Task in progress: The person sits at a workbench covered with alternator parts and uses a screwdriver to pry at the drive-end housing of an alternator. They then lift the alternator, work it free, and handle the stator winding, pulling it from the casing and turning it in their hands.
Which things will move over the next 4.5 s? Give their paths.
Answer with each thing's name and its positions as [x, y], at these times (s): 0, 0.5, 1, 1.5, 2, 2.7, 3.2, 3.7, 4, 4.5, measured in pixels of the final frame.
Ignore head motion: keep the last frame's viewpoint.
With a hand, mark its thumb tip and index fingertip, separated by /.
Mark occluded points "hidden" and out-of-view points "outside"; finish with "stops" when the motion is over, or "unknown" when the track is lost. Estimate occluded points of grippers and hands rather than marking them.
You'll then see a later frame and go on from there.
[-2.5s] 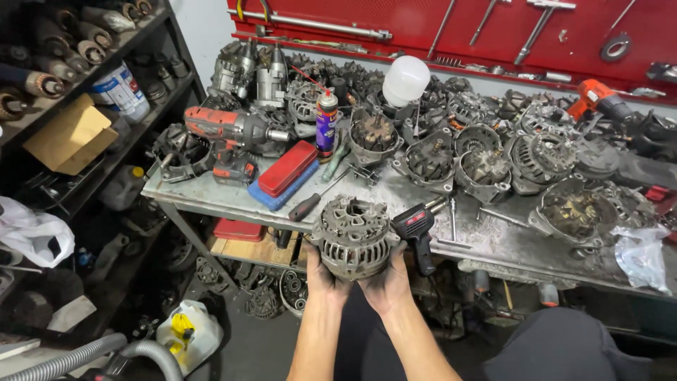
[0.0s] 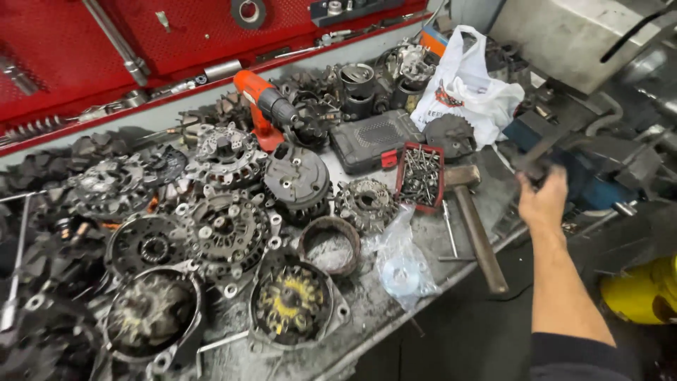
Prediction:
small dark-handled cross-peen hammer: [535, 174] [411, 271] outside outside outside outside outside outside outside outside
right hand: [521, 178]/[539, 168] [416, 273]/[408, 274] outside outside unknown

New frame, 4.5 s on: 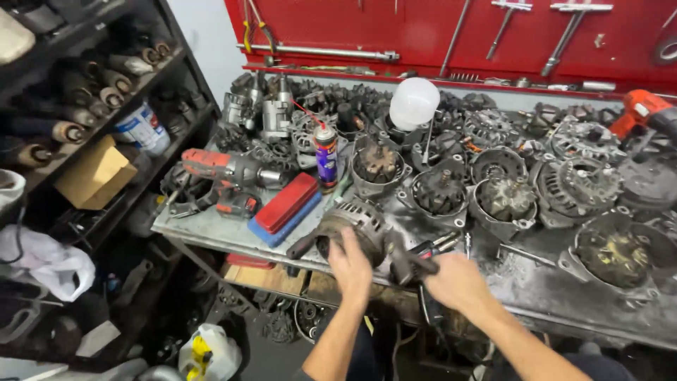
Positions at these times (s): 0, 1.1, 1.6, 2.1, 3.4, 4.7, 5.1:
stator ring with copper windings: [347, 237] [349, 241] [344, 241] [342, 237] [346, 237] [345, 222] [353, 228]
small dark-handled cross-peen hammer: [417, 262] [425, 254] [413, 259] [419, 280] [433, 241] [441, 245] [431, 237]
left hand: [345, 230]/[343, 228] [344, 231]/[342, 234] [343, 230]/[341, 226] [334, 232]/[337, 229] [342, 234]/[347, 233] [340, 219]/[346, 216] [350, 213]/[356, 214]
right hand: [426, 280]/[434, 279] [423, 272]/[430, 280] [419, 267]/[431, 269] [420, 280]/[429, 274] [437, 264]/[448, 269] [446, 260]/[437, 244] [434, 251]/[439, 250]

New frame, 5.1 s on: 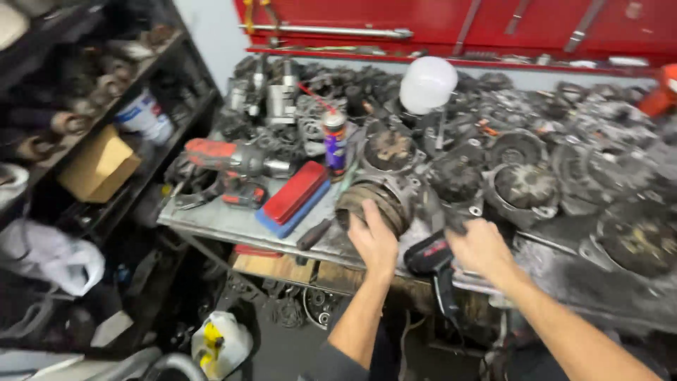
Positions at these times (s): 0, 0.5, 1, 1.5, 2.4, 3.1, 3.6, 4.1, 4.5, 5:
slotted aluminium alternator end housing: [382, 198] [385, 199] [377, 201] [370, 190] stops
stator ring with copper windings: [369, 210] [369, 208] [355, 214] [344, 214] [379, 271] [392, 304] [443, 304] [489, 314] [491, 317] [499, 326]
small dark-handled cross-peen hammer: [450, 220] [468, 211] [437, 273] [419, 248] [542, 275] [546, 263] [552, 281] stops
left hand: [366, 194]/[372, 195] [366, 197]/[370, 195] [331, 202]/[346, 200] [306, 205]/[321, 196] [340, 256]/[362, 242] [345, 293]/[372, 272] [395, 292]/[428, 274] [472, 315]/[476, 297] [437, 302]/[455, 313] [448, 327]/[448, 333]
right hand: [452, 235]/[457, 234] [464, 227]/[471, 241] [452, 285]/[452, 276] [439, 267]/[449, 264] [564, 297]/[580, 287] [547, 275]/[560, 256] [508, 306]/[478, 289] [537, 302]/[516, 299] [537, 299]/[522, 302] [555, 319]/[529, 308]

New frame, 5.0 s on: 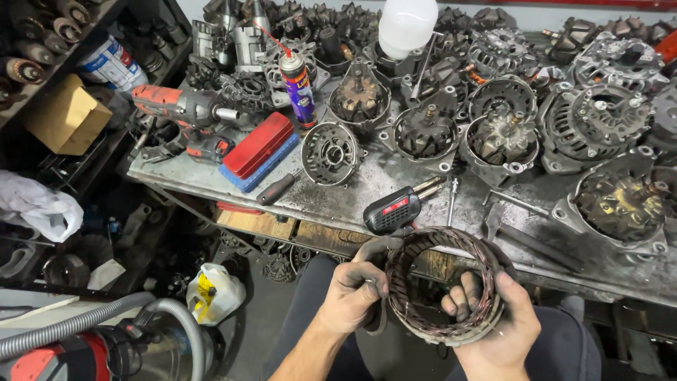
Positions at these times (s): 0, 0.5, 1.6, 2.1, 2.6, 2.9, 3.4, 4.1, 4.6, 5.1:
stator ring with copper windings: [441, 286] [443, 291] [424, 303] [424, 306] [417, 307] [433, 302] [426, 311] stops
left hand: [381, 288]/[387, 294] [378, 296]/[381, 300] [367, 314]/[406, 257] [369, 319]/[401, 258] [388, 302]/[405, 267] [387, 294]/[408, 269] [340, 298]/[362, 291] [368, 260]/[401, 271] [368, 252]/[402, 273] [375, 261]/[409, 274]
right hand: [504, 278]/[478, 267] [505, 290]/[479, 262] [477, 323]/[484, 275] [478, 328]/[484, 281] [457, 331]/[468, 289] [490, 306]/[490, 267] [460, 336]/[476, 297] [452, 351]/[469, 306] [463, 340]/[471, 299] [466, 336]/[474, 297]

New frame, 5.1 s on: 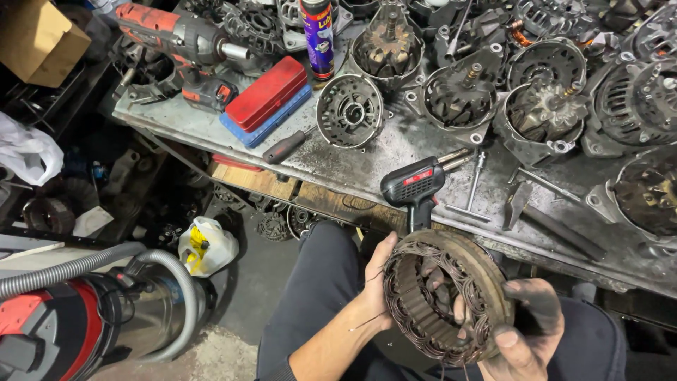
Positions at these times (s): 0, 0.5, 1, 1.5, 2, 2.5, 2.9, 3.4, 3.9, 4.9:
stator ring with copper windings: [446, 296] [444, 295] [412, 260] [390, 268] [393, 276] [392, 280] [393, 283] [398, 281] stops
left hand: [391, 236]/[428, 253] [391, 234]/[422, 256] [372, 233]/[392, 235] [380, 247]/[385, 249] [381, 256]/[385, 258] [385, 260]/[387, 263] [386, 261]/[390, 260] [391, 261]/[393, 260] [397, 263]/[398, 261] [370, 252]/[394, 241]
right hand: [503, 334]/[516, 292] [497, 330]/[508, 291] [533, 252]/[528, 224] [444, 322]/[429, 289] [438, 323]/[422, 296] [436, 324]/[419, 299] [435, 324]/[430, 299] [447, 321]/[429, 296] [443, 311]/[458, 272] [430, 315]/[440, 295]

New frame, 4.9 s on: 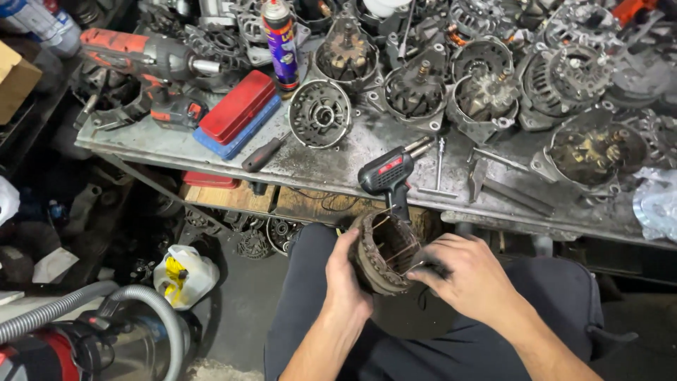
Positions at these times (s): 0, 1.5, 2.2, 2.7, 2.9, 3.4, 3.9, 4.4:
stator ring with copper windings: [385, 252] [397, 271] [405, 276] [402, 274] [405, 275] [389, 267] stops
left hand: [353, 231]/[372, 220] [314, 292]/[365, 274] [347, 316]/[377, 295] [341, 321]/[377, 287] [351, 324]/[376, 297] [309, 286]/[353, 280] [315, 278]/[359, 271] [317, 254]/[365, 239]
right hand: [413, 277]/[419, 259] [444, 315]/[444, 295] [440, 304]/[449, 308] [435, 297]/[435, 305] [433, 296]/[427, 294] [472, 288]/[473, 280] [440, 282]/[446, 292] [454, 291]/[447, 273]

